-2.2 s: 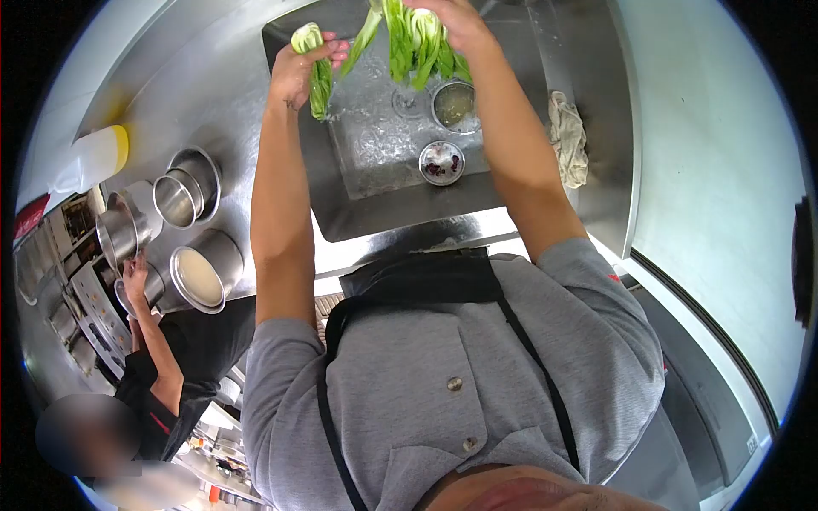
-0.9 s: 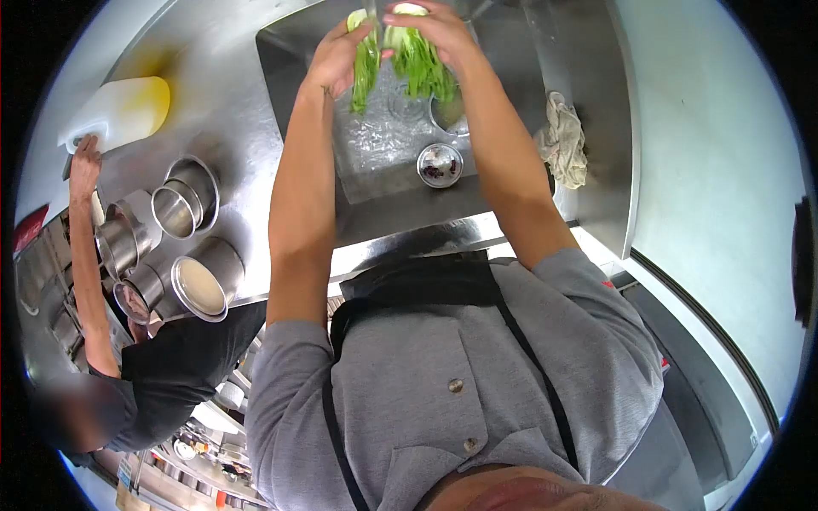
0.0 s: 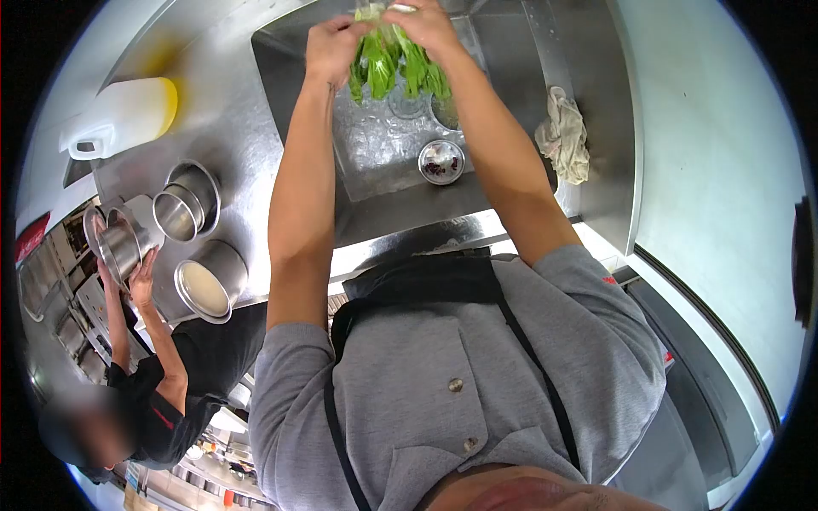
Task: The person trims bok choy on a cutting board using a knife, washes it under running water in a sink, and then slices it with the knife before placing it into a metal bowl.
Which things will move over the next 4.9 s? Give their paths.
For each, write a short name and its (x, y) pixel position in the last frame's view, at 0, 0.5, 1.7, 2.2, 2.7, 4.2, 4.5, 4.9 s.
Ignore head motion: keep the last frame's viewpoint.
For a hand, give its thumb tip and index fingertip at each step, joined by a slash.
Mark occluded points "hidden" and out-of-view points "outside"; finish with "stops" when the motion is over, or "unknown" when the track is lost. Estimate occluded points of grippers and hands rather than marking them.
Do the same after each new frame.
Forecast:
bunch of bok choy: (394, 54) (415, 45) (407, 48) (409, 51) (405, 50) (318, 220) (319, 253) (264, 309)
left hand: (368, 24)/(370, 24) (377, 19)/(383, 18) (362, 18)/(363, 13) (388, 29)/(377, 11) (385, 22)/(378, 10) (295, 205)/(289, 170) (285, 256)/(293, 210) (260, 316)/(223, 283)
right hand: (380, 20)/(388, 12) (407, 19)/(407, 14) (398, 13)/(394, 9) (395, 7)/(392, 4) (389, 6)/(383, 6) outside outside (366, 31)/(357, 14)

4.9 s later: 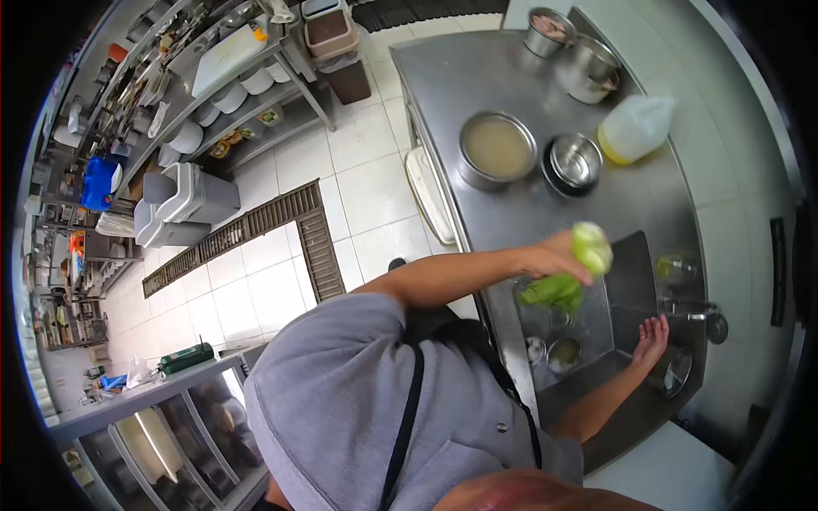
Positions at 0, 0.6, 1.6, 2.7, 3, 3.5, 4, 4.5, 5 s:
bunch of bok choy: (571, 268) (506, 76) (487, 27) outside outside outside outside outside outside
left hand: (588, 275)/(604, 246) (505, 76)/(527, 50) outside outside outside outside outside outside outside
right hand: (657, 323)/(660, 314) (487, 83)/(530, 58) (487, 21)/(503, 23) outside outside outside outside outside outside

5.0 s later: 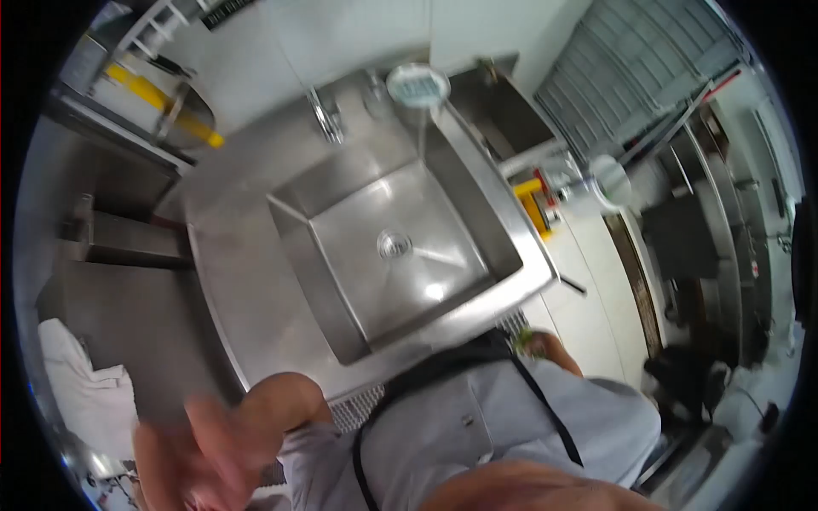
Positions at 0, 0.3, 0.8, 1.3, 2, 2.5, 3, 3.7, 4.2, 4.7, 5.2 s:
bunch of bok choy: (524, 341) (551, 313) (561, 326) (634, 265) (399, 221) (346, 208) (361, 159) (383, 168) (370, 173) (370, 235) (333, 342)
small steel pot: hidden hidden outside outside (378, 234) (329, 222) (343, 174) (376, 187) (365, 189) (365, 253) (348, 361)
chrome faucet handle: (337, 118) (337, 118) (337, 118) (337, 118) (345, 115) (350, 113) hidden hidden (344, 119) (349, 121) (343, 136)
right hand: (526, 357)/(528, 351) (548, 329)/(551, 324) (557, 315)/(556, 319) (628, 263)/(634, 249) (388, 146)/(379, 126) (349, 122)/(344, 113) (398, 172)/(397, 172) (393, 186)/(390, 180) (405, 190)/(405, 181) (346, 126)/(350, 128) (360, 187)/(360, 191)

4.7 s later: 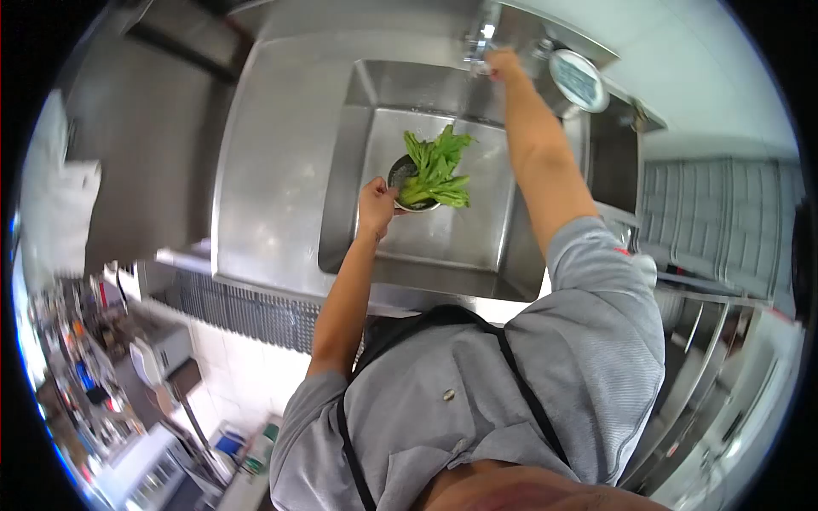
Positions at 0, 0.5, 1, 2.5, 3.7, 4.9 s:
bunch of bok choy: (435, 170) (338, 218) (260, 332) (175, 417) (153, 430) (111, 391)
small steel pot: (417, 183) (330, 282) (258, 387) (170, 430) (151, 447) (114, 402)
left hand: (397, 189)/(389, 195) (326, 296)/(324, 300) (267, 393)/(267, 401) (179, 433)/(179, 435) (155, 449)/(156, 451) (113, 403)/(113, 403)
right hand: (485, 54)/(486, 58) (459, 119)/(455, 123) (272, 282)/(269, 281) (166, 425)/(163, 423) (145, 443)/(142, 436) (134, 421)/(130, 417)

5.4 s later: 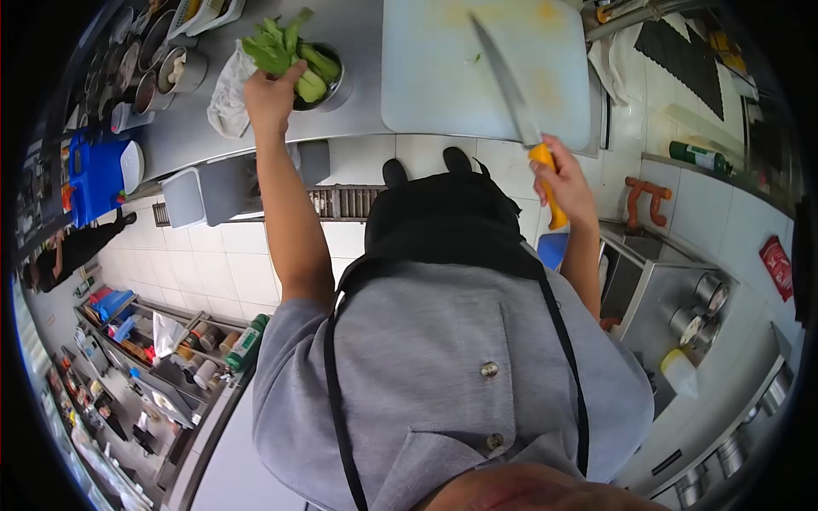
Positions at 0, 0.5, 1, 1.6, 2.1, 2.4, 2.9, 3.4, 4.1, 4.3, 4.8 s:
yellow-handled knife: (527, 128) (518, 171) (509, 178) (499, 177) (512, 179) (523, 179) (531, 177) (534, 173) (548, 175) (564, 193) (551, 189)
head of bok choy: (297, 74) (447, 67) (452, 76) (451, 82) (454, 85) (459, 84) (461, 87) (462, 87) (463, 83) (464, 82) (427, 62)
left hand: (305, 62)/(290, 70) (449, 67)/(440, 64) (444, 102)/(455, 82) (439, 94)/(448, 78) (449, 92)/(452, 83) (449, 89)/(455, 83) (447, 88)/(458, 82) (447, 89)/(460, 82) (443, 88)/(460, 69) (456, 92)/(488, 72) (411, 74)/(435, 49)
right hand: (532, 161)/(532, 137) (518, 190)/(525, 185) (517, 210)/(530, 205) (509, 212)/(521, 208) (518, 208)/(532, 205) (530, 211)/(544, 207) (556, 221)/(563, 213) (559, 212)/(564, 206) (576, 220)/(581, 208) (586, 231)/(591, 221) (569, 223)/(575, 218)

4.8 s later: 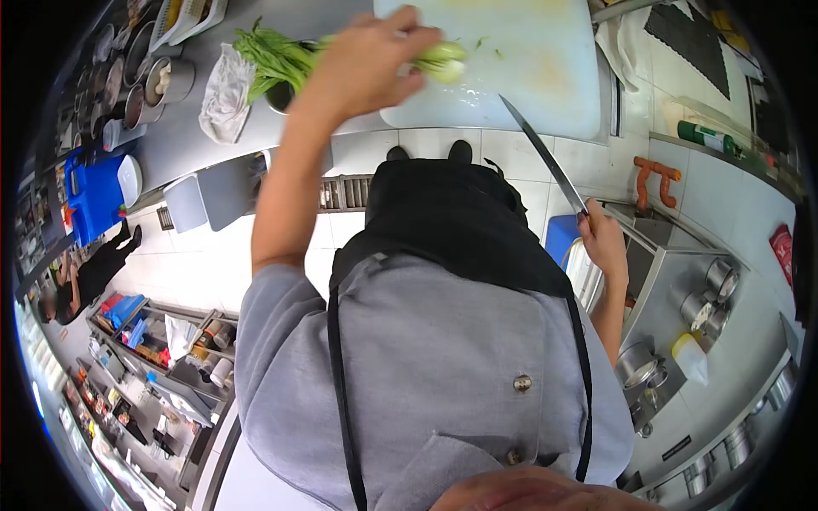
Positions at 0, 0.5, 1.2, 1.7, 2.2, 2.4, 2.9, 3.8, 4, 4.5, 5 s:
yellow-handled knife: (562, 183) (556, 164) (553, 169) (552, 169) (569, 180) (559, 179) (542, 180) stops
head of bok choy: (424, 56) (303, 79) hidden hidden hidden hidden hidden hidden hidden hidden hidden
head of bok choy: hidden hidden (271, 53) (254, 12) (470, 66) (469, 57) (475, 60) (465, 65) (466, 68) stops
left hand: (408, 70)/(432, 41) (299, 79)/(311, 66) (260, 60)/(260, 49) (239, 17)/outside (467, 54)/(473, 46) (450, 57)/(464, 52) (461, 69)/(478, 64) (463, 90)/(465, 67) (462, 86)/(465, 59) (463, 88)/(478, 59) (466, 94)/(470, 76)
right hand: (581, 216)/(587, 211) (577, 199)/(586, 197) (568, 203)/(578, 202) (569, 204)/(579, 204) (575, 218)/(583, 222) (566, 219)/(575, 224) (555, 219)/(565, 222) stops

